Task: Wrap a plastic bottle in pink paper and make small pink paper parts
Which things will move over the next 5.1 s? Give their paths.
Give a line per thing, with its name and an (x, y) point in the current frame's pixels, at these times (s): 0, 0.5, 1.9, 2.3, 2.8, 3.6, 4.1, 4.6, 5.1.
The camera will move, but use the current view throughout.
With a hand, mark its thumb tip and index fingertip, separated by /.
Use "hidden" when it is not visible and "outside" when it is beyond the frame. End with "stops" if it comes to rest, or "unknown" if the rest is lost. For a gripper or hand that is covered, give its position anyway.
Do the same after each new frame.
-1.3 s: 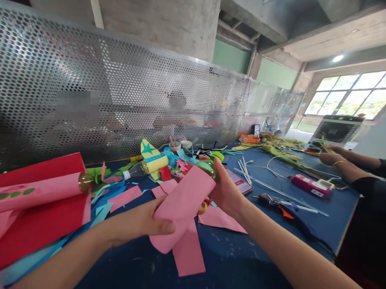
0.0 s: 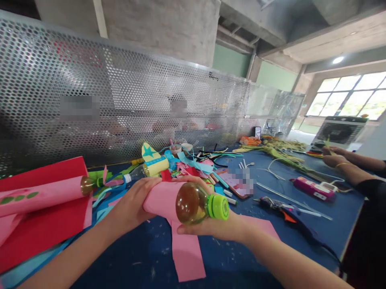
green-capped bottle wrapped in plain pink paper: (178, 201) (172, 195) (178, 189) (178, 190) (166, 196) (150, 191) (156, 190) (148, 195) (148, 195)
long pink paper strip: (253, 225) (253, 225) (253, 225) (253, 225) (253, 225) (253, 225) (253, 225) (253, 225) (239, 229)
shorter pink paper strip: (188, 250) (188, 250) (188, 250) (188, 250) (188, 250) (188, 250) (188, 250) (186, 247) (170, 267)
scissors with yellow and red handles: (199, 212) (199, 212) (199, 212) (199, 212) (199, 212) (191, 201) (194, 198) (199, 196) (199, 196)
left hand: (161, 207)/(162, 182) (153, 198)/(155, 177) (156, 191)/(158, 181) (156, 194)/(160, 185) (147, 202)/(157, 191) (138, 205)/(141, 179) (159, 198)/(159, 184) (181, 258)/(190, 217) (179, 235)/(171, 227)
right hand: (178, 236)/(177, 182) (174, 228)/(184, 176) (200, 170)/(191, 175) (196, 175)/(189, 175) (191, 180)/(183, 180) (190, 215)/(187, 199) (196, 204)/(193, 196) (215, 197)/(210, 200) (231, 225)/(217, 207)

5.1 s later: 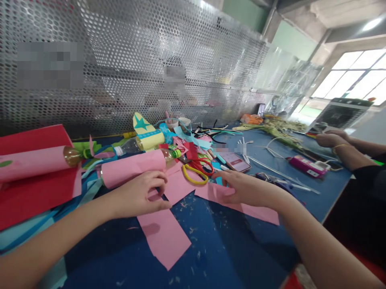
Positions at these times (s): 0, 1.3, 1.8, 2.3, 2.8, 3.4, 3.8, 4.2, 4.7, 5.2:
long pink paper strip: (236, 203) (175, 228) (189, 227) (221, 231) (230, 223) (217, 235) (217, 246) (224, 252) stops
shorter pink paper strip: (163, 233) (156, 220) stops
white marker with green end: hidden hidden (219, 173) (231, 165) (238, 167) (218, 186) (225, 195) (233, 189) (217, 195) (215, 200)
left hand: (172, 206)/(164, 198) (173, 181)/(170, 178) (176, 190)/(173, 179) (196, 197)/(200, 196) (195, 198)/(200, 187) (188, 194)/(186, 199) (193, 213)/(196, 212) outside/(217, 233) outside/(217, 238) outside/(215, 237)
right hand: (223, 197)/(211, 181) (182, 225)/(188, 230) (219, 176)/(213, 168) (229, 164)/(218, 160) (219, 160)/(220, 167) (207, 196)/(211, 191) (211, 206)/(214, 200) (222, 176)/(214, 183) (200, 190)/(213, 195) (199, 195)/(211, 200)

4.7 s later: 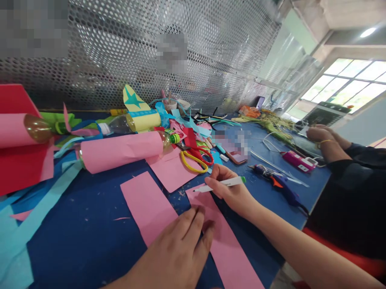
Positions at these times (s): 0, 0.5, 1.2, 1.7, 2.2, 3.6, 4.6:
white marker with green end: (221, 185) (218, 189) (217, 191) (217, 189) (220, 186) (225, 182) (229, 178)
left hand: outside/(216, 228) (219, 286)/(214, 227) (216, 286)/(213, 229) (220, 285)/(217, 225) (220, 285)/(216, 225) (220, 288)/(216, 226) (203, 257)/(214, 227)
right hand: (203, 178)/(215, 184) (200, 184)/(212, 190) (199, 187)/(212, 190) (199, 184)/(212, 189) (202, 180)/(214, 185) (209, 174)/(220, 182) (217, 169)/(223, 179)

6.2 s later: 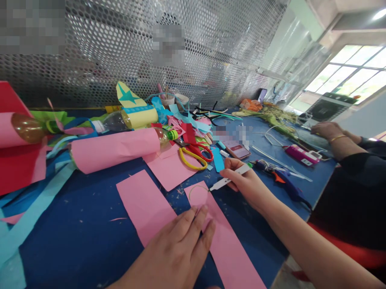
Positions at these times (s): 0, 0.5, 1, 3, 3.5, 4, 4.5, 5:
long pink paper strip: (225, 240) (225, 240) (225, 240) hidden (250, 249) (220, 238) (217, 235) (217, 235)
white marker with green end: (230, 177) (231, 178) (222, 183) hidden (226, 174) (214, 158) (206, 174) (202, 177)
left hand: (217, 286)/(216, 226) (216, 286)/(216, 227) (221, 285)/(215, 226) (217, 285)/(228, 231) outside/(224, 241) (219, 277)/(212, 225) (214, 257)/(201, 210) (214, 263)/(200, 212)
right hand: (218, 172)/(230, 176) (219, 173)/(232, 177) (209, 177)/(220, 180) unknown

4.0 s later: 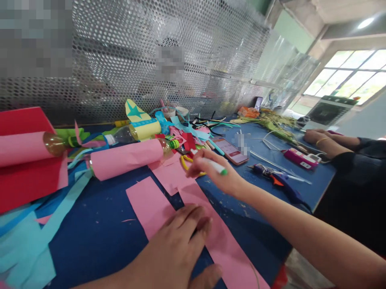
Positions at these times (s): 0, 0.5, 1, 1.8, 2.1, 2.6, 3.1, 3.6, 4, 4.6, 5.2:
white marker with green end: (210, 163) (205, 178) (202, 181) (201, 183) (202, 180) (207, 177) (212, 173) (214, 174) (209, 175) (202, 182) (207, 178)
left hand: (219, 271)/(213, 225) (214, 254)/(203, 212) (216, 260)/(202, 214) (217, 259)/(204, 215) (215, 259)/(203, 213) (216, 258)/(204, 211) (214, 258)/(204, 210) (215, 256)/(204, 209) (216, 259)/(204, 214) stops
right hand: (193, 164)/(193, 168) (191, 170)/(202, 175) (187, 177)/(201, 180) (187, 178)/(200, 181) (190, 176)/(202, 179) (195, 170)/(207, 175) (201, 170)/(212, 174) (204, 170)/(215, 173) (198, 168)/(209, 172) (189, 179)/(202, 181) (195, 173)/(207, 177)

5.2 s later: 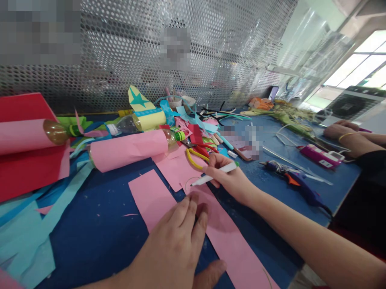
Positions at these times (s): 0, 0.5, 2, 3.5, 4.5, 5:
long pink paper strip: (226, 235) (226, 235) (226, 235) (165, 191) (166, 180) (168, 181)
white marker with green end: (215, 174) (223, 168) (234, 169) hidden hidden hidden
scissors with yellow and red handles: (198, 154) (198, 154) (198, 154) (210, 148) (209, 162) (208, 160)
left hand: (223, 263)/(209, 214) (223, 262)/(209, 212) (201, 208)/(187, 176) (173, 143)/(168, 143) (174, 131)/(169, 138) (177, 133)/(169, 139)
right hand: (202, 168)/(215, 172) (212, 164)/(221, 166) (230, 180)/(227, 161) (198, 162)/(201, 162) (207, 167)/(202, 183) (206, 165)/(188, 169)

